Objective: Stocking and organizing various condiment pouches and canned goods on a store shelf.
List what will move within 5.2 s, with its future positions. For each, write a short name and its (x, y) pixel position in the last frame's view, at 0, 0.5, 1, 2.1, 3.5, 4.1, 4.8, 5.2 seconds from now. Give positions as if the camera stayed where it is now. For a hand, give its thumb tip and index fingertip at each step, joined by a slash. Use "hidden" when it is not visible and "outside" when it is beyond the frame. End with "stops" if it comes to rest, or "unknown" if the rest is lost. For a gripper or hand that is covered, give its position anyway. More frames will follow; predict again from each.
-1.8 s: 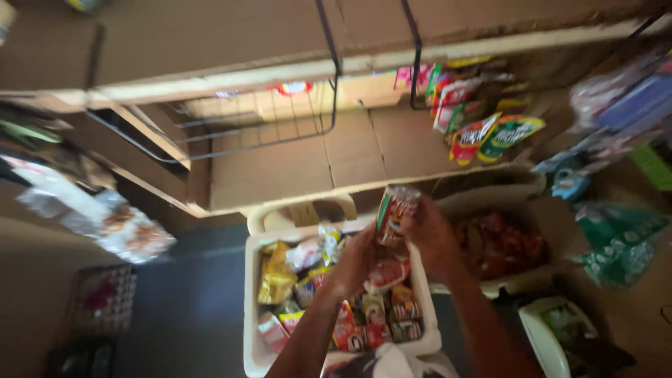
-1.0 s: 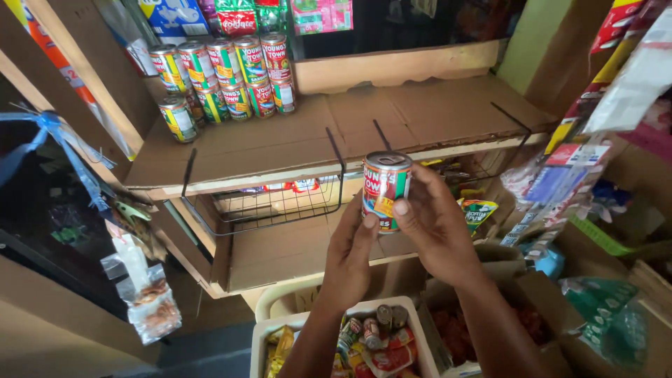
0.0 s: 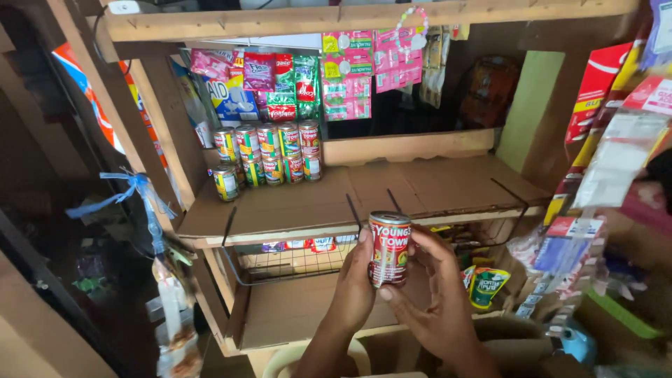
red Young's Town sardine can: (388, 249) (398, 251) (409, 261) (210, 167) (213, 161) (219, 151) stops
left hand: (360, 234)/(399, 239) (386, 266)/(394, 228) (433, 280)/(390, 239) (216, 166)/(204, 160) (205, 173)/(208, 173) (201, 172)/(189, 168) outside outside
right hand: (384, 290)/(414, 235) (393, 291)/(419, 240) (397, 285)/(418, 231) (216, 170)/(222, 150) (214, 176)/(227, 164) (238, 185)/(249, 167) outside outside

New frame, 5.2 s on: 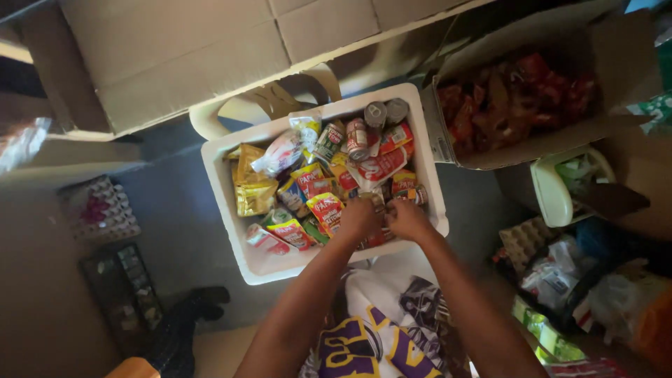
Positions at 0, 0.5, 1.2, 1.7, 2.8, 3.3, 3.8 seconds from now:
red Young's Town sardine can: (382, 218) (382, 212) (400, 203) hidden hidden hidden hidden
left hand: (383, 218)/(370, 207) (386, 218)/(384, 198) (414, 227)/(411, 177) unknown
right hand: (387, 217)/(388, 204) (384, 224)/(390, 205) (385, 215)/(404, 174) unknown

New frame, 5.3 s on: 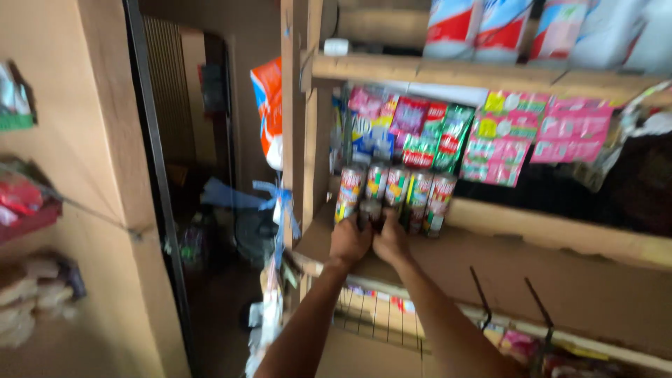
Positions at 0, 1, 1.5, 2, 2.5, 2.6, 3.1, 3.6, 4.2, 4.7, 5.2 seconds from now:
left hand: (370, 222)/(359, 216) (370, 231)/(364, 235) outside outside outside outside outside outside/(659, 371) outside outside outside
right hand: (368, 225)/(382, 212) (377, 237)/(389, 227) outside outside outside outside outside outside outside outside outside

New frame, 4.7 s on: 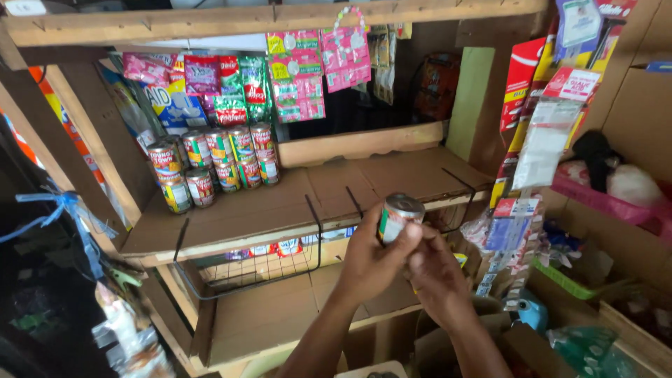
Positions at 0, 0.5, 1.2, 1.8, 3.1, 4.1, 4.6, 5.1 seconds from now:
red Young's Town sardine can: (399, 222) (423, 238) (397, 245) (259, 199) (176, 167) (185, 168) hidden hidden
left hand: (417, 230)/(411, 208) (419, 241)/(415, 207) (420, 263)/(392, 217) (284, 207)/(259, 180) (204, 194)/(185, 181) (211, 198)/(188, 187) (219, 216)/(214, 214) outside
right hand: (421, 250)/(411, 229) (432, 262)/(418, 236) (402, 283)/(401, 240) (285, 227)/(285, 202) (190, 180)/(203, 162) (195, 190)/(208, 180) (249, 221)/(249, 209) outside

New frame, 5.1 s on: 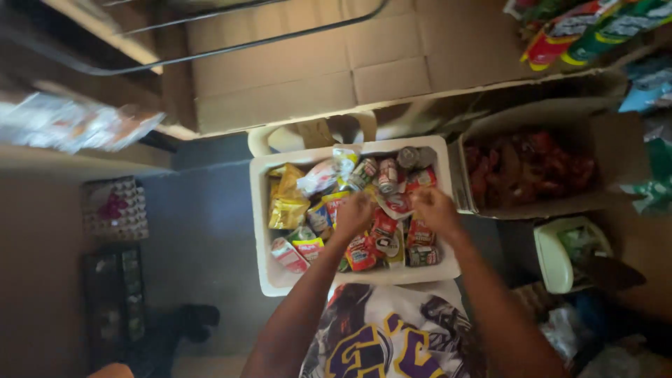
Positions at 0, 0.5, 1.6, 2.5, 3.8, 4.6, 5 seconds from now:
red Young's Town sardine can: (387, 175) (387, 175) (385, 172) (395, 190) hidden hidden hidden
left hand: (371, 196)/(367, 195) (397, 201)/(390, 203) (382, 189)/(372, 185) (401, 193)/(390, 170) unknown
right hand: (413, 196)/(413, 189) (408, 202)/(409, 206) (397, 180)/(395, 189) (397, 174)/(385, 181) unknown

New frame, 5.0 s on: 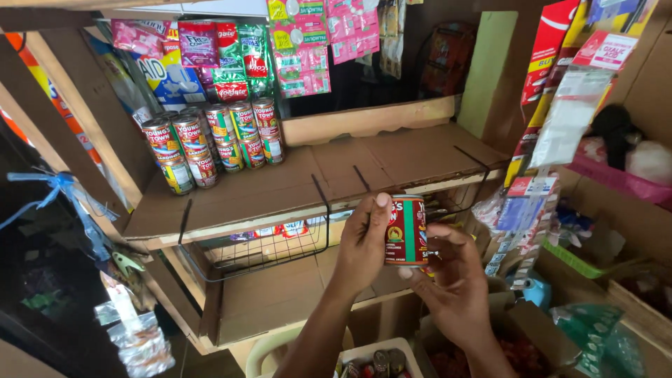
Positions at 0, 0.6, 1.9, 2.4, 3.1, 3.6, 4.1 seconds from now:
red Young's Town sardine can: (404, 230) (336, 186) (237, 165) (234, 172) hidden hidden hidden
left hand: (383, 200)/(400, 207) (333, 191)/(319, 163) (235, 176)/(223, 170) (234, 177)/(226, 175) (279, 331)/(275, 324) outside outside
right hand: (406, 271)/(432, 228) (327, 219)/(342, 184) (245, 175)/(254, 163) (241, 178)/(252, 156) (318, 309)/(316, 303) outside outside

